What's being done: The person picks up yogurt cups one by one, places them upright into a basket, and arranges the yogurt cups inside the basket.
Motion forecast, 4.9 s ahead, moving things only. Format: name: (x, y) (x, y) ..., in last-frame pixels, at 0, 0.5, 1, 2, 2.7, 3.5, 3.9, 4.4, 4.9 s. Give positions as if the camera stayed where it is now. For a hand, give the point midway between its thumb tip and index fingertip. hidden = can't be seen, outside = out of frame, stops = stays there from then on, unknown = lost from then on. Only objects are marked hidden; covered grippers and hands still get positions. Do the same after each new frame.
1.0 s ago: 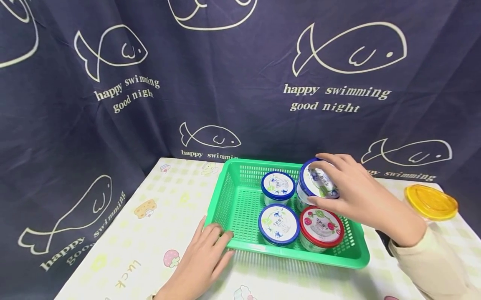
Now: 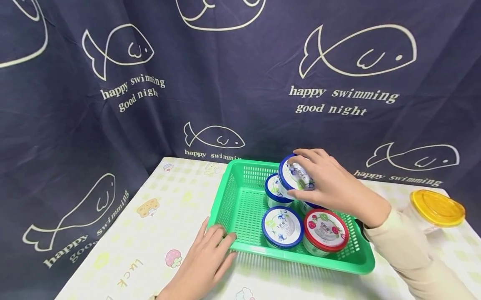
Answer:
blue-lidded yogurt cup: (298, 176) (284, 176) (271, 178) (255, 176) (248, 177) (247, 182) (245, 186) (246, 189) (245, 191)
right hand: (293, 178) (280, 178) (267, 180) (250, 178) (244, 177) (243, 183) (241, 187) (241, 188) (238, 191)

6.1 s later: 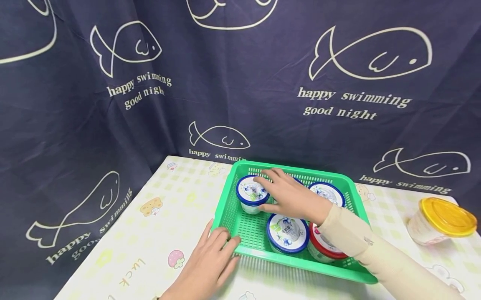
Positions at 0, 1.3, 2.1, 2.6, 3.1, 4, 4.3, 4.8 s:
right hand: (261, 194) (292, 198) (322, 192) (337, 193) (345, 197) (375, 186) (389, 183) (403, 181)

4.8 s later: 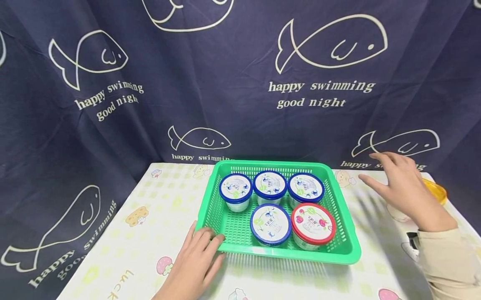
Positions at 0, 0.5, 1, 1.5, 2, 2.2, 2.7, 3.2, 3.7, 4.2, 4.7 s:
yellow-lidded yogurt cup: (422, 196) (422, 196) (422, 196) (422, 196) (422, 196) (422, 196) (412, 196) (413, 197) (408, 192) (401, 184) (391, 181)
right hand: (373, 165) (388, 163) (399, 163) (405, 165) (405, 168) (404, 169) (406, 173) (406, 179) (402, 175) (398, 167) (389, 161)

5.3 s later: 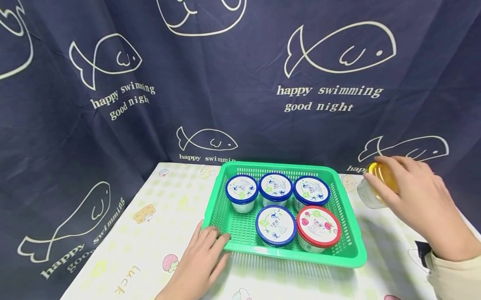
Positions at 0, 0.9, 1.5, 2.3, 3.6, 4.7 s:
yellow-lidded yogurt cup: (380, 184) (344, 182) (312, 187) (271, 195) (236, 217) (228, 223)
left hand: (234, 246) (233, 246) (233, 246) (234, 247) (233, 247) (218, 234)
right hand: (378, 169) (335, 174) (303, 181) (259, 194) (224, 212) (216, 228)

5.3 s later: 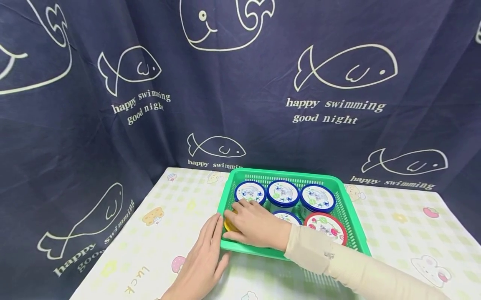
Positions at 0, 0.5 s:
right hand: (228, 226) (239, 216)

